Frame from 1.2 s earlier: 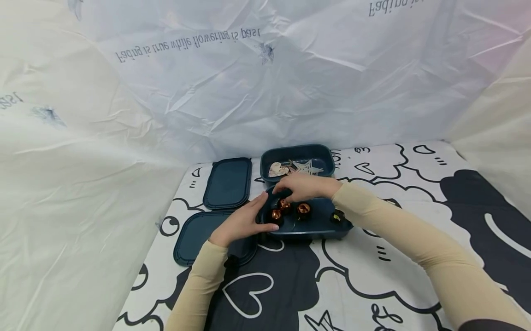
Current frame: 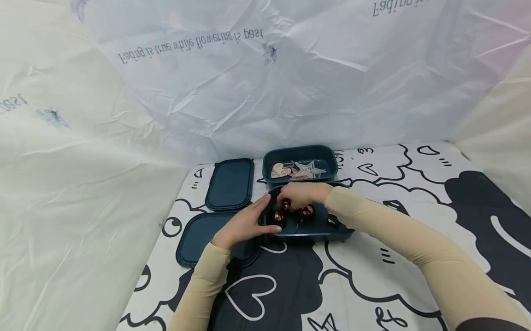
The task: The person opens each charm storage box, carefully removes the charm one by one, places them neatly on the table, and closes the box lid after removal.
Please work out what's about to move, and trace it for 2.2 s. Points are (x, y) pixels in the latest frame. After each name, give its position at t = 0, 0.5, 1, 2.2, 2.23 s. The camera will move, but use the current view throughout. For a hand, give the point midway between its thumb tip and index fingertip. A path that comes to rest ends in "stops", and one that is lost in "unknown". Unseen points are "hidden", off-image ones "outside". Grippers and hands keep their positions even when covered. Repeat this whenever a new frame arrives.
shiny copper ball ornament: (286, 205) (287, 206) (287, 201) (331, 132) (335, 129)
right hand: (286, 210) (288, 210) (287, 206) (332, 132) (332, 132)

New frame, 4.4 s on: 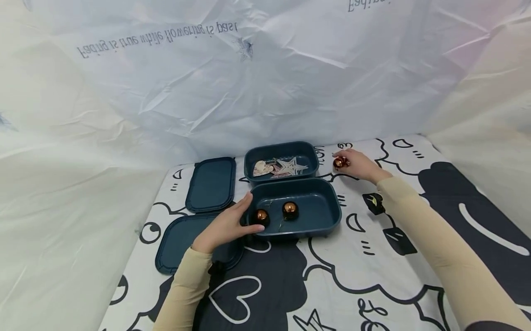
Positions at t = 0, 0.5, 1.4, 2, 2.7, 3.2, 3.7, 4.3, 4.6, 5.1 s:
right hand: (339, 163) (341, 168) (337, 169) (336, 165) (318, 165) (300, 183) (289, 209) (290, 215) stops

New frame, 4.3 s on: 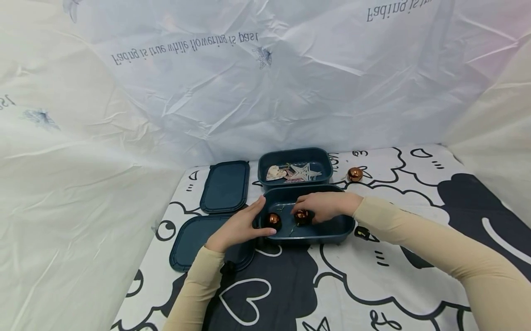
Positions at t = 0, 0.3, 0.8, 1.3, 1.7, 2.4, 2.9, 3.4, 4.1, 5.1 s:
shiny copper ball ornament: (302, 217) (303, 217) (303, 217) (305, 211) (307, 200) (323, 175) (347, 160) (381, 152) (394, 160) (385, 170)
right hand: (303, 220) (303, 220) (302, 221) (304, 216) (306, 204) (323, 178) (347, 161) (381, 152) (395, 160) (387, 170)

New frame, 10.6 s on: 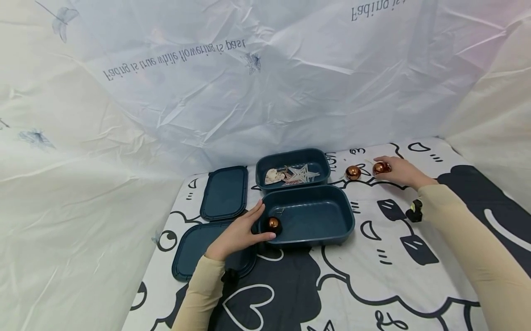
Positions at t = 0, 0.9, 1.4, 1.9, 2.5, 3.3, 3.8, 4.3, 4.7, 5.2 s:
right hand: (380, 168) (381, 167) (373, 150) (332, 148) (291, 187) (269, 215) (270, 223) (271, 229) (277, 239) (281, 237)

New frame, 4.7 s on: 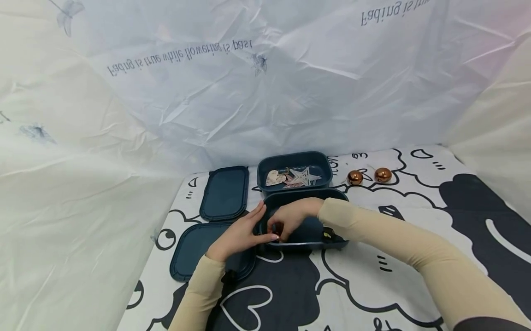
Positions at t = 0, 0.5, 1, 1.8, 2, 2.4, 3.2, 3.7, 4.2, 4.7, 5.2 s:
shiny copper ball ornament: (276, 230) (282, 234) (291, 216) (319, 172) (331, 166) (363, 156) (401, 156) (402, 160) (410, 166) (415, 171) (415, 170)
right hand: (278, 242) (281, 241) (289, 221) (321, 174) (332, 168) (367, 156) (404, 153) (406, 159) (417, 165) (421, 170) (422, 169)

